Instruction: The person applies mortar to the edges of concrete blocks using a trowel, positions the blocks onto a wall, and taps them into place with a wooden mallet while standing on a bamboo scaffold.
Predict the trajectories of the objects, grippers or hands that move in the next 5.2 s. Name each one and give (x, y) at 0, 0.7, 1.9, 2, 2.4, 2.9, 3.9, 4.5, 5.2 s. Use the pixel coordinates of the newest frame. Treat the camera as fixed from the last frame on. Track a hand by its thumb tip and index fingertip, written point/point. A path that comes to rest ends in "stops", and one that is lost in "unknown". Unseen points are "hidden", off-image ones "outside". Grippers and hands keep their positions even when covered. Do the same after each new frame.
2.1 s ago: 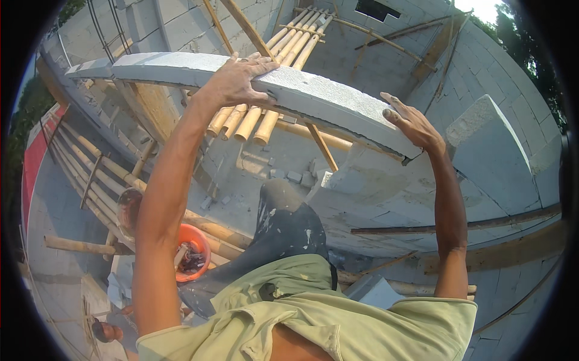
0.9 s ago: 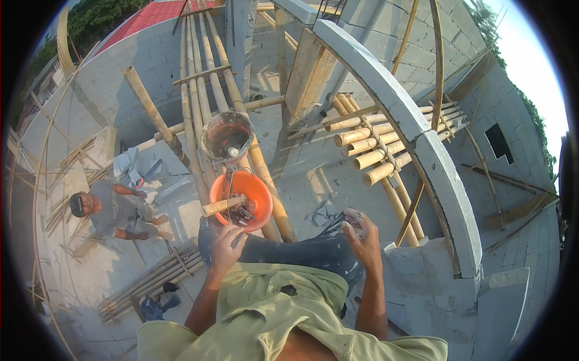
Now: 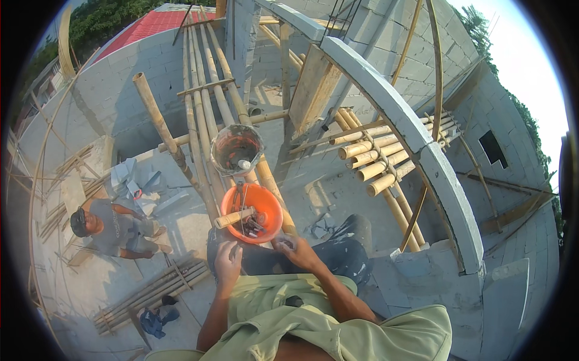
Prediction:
mortar-stained red bucket: (237, 151) (237, 151) (232, 151) (227, 145) (245, 136) (309, 202) (308, 218) (316, 228) (339, 226)
trowel with pale handle: (242, 162) (242, 162) (242, 162) (242, 162) (242, 162) (292, 225) (293, 231) (311, 238) (354, 230)
left hand: (239, 248)/(235, 241) (248, 249)/(243, 242) (224, 174)/(220, 155) (226, 167)/(221, 152) (226, 140)/(225, 135) (283, 210)/(282, 202) (296, 229)/(290, 232) (299, 236)/(295, 237) (322, 236)/(314, 239)
right hand: (279, 243)/(278, 235) (300, 241)/(299, 237) (307, 247)/(308, 245) (305, 245)/(305, 244) (314, 233)/(317, 227) (312, 235)/(317, 231) (318, 249)/(324, 242) (336, 260)/(336, 250) (356, 245)/(359, 244)

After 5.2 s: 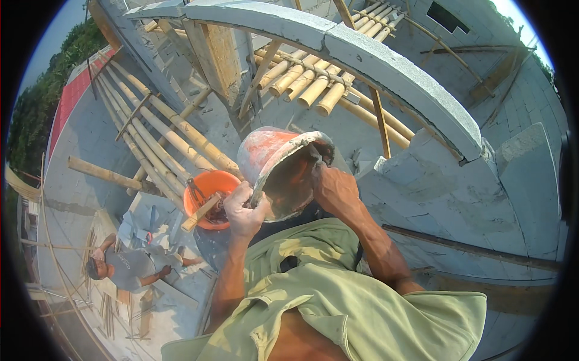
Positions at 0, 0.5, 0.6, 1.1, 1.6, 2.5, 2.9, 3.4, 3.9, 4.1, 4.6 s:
mortar-stained red bucket: (285, 171) (287, 162) (283, 159) (273, 166) (273, 171) (271, 175) (276, 170) (259, 177) (257, 185) (248, 193) (214, 198)
trowel with pale handle: (316, 162) (291, 190) (306, 182) (518, 159) (500, 166) (488, 142) (338, 167) (276, 181) (277, 198) (277, 205) (278, 222)
left hand: (264, 193)/(256, 202) (255, 174)/(251, 181) (244, 166)/(244, 166) (232, 168)/(234, 165) (235, 170)/(238, 169) (231, 176)/(233, 174) (239, 173)/(235, 187) (263, 194)/(256, 195) (292, 200)/(281, 201) (285, 208)/(275, 209) (241, 205)/(237, 214)
right hand: (313, 182)/(319, 178) (310, 204)/(307, 211) (328, 201)/(323, 208) (500, 196)/(506, 185) (479, 196)/(490, 188) (460, 167)/(467, 157) (355, 198)/(358, 178) (292, 198)/(289, 188) (315, 188)/(313, 175) (318, 188)/(316, 182) (292, 192)/(283, 203)

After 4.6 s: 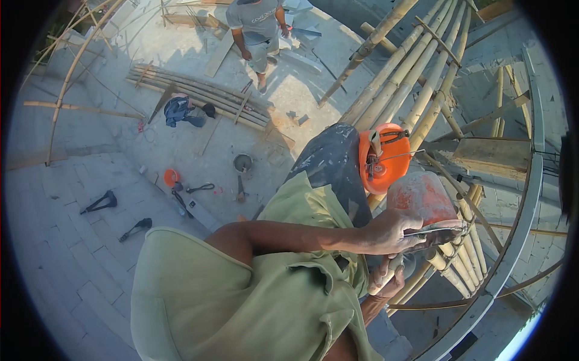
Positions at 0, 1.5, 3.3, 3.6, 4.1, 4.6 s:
mortar-stained red bucket: (423, 208) (277, 61) hidden hidden hidden hidden
trowel with pale handle: (391, 266) (440, 299) outside outside (443, 353) (439, 352)
left hand: (415, 238)/(406, 232) (281, 106)/(281, 102) (344, 110)/(343, 99) (344, 111)/(344, 100) (342, 114)/(342, 103) (342, 113)/(338, 100)
right hand: (404, 265)/(392, 252) (414, 322)/(420, 302) outside outside (426, 357)/(425, 359) (417, 349)/(420, 355)

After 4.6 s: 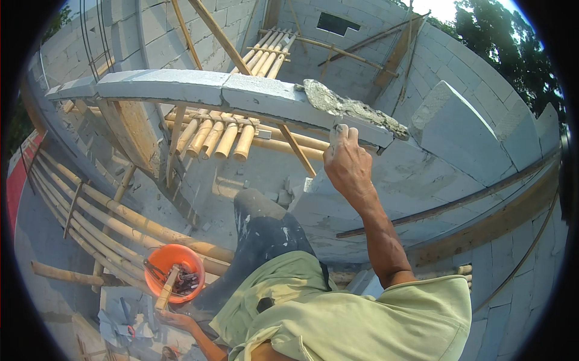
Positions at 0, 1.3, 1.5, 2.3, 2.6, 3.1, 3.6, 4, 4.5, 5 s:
trowel with pale handle: (329, 108) (246, 209) (257, 210) (282, 214) (277, 218) (219, 185) (202, 225) (213, 205) (232, 189) (258, 187)
orange bucket holding tools: (175, 273) (175, 273) (175, 274) (123, 250) (117, 241) stops
left hand: (163, 308)/(156, 309) (200, 297)/(204, 293) (196, 273)/(204, 272) (135, 252)/(140, 247) (138, 254)/(140, 254) (225, 345)/(221, 347) (268, 339)/(268, 341) (271, 344)/(273, 345) outside outside
right hand: (334, 148)/(342, 133) (247, 216)/(248, 222) (261, 220)/(262, 225) (290, 233)/(286, 235) (283, 233)/(280, 235) (226, 193)/(226, 196) (211, 225)/(207, 231) (218, 205)/(214, 210) (237, 196)/(235, 200) (261, 191)/(260, 194)

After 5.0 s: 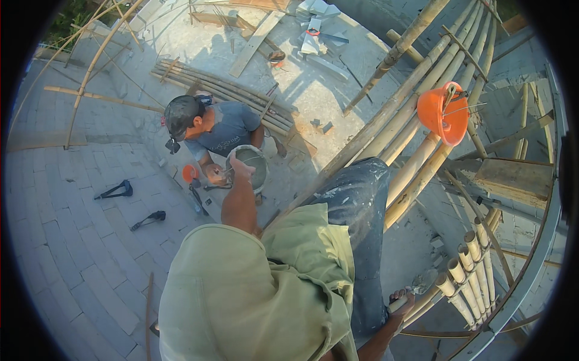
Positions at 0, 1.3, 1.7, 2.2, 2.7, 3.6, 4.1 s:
trowel with pale handle: (414, 289) (432, 267) (435, 253) (408, 212) (424, 230) outside (453, 307)
grey mortar bucket: (248, 169) (467, 186) (451, 246) (441, 232) (447, 244) (438, 245) (441, 236)
left hand: (232, 148)/(239, 149) (454, 114)/(431, 125) (439, 196)/(420, 196) (398, 171)/(390, 165) (401, 168)/(394, 163) (408, 170)/(397, 166) (405, 170)/(393, 170)
right hand: (411, 290)/(408, 286) (414, 266)/(414, 260) (413, 259)/(412, 255) (399, 217)/(400, 221) (422, 247)/(414, 247) outside (430, 327)/(435, 327)

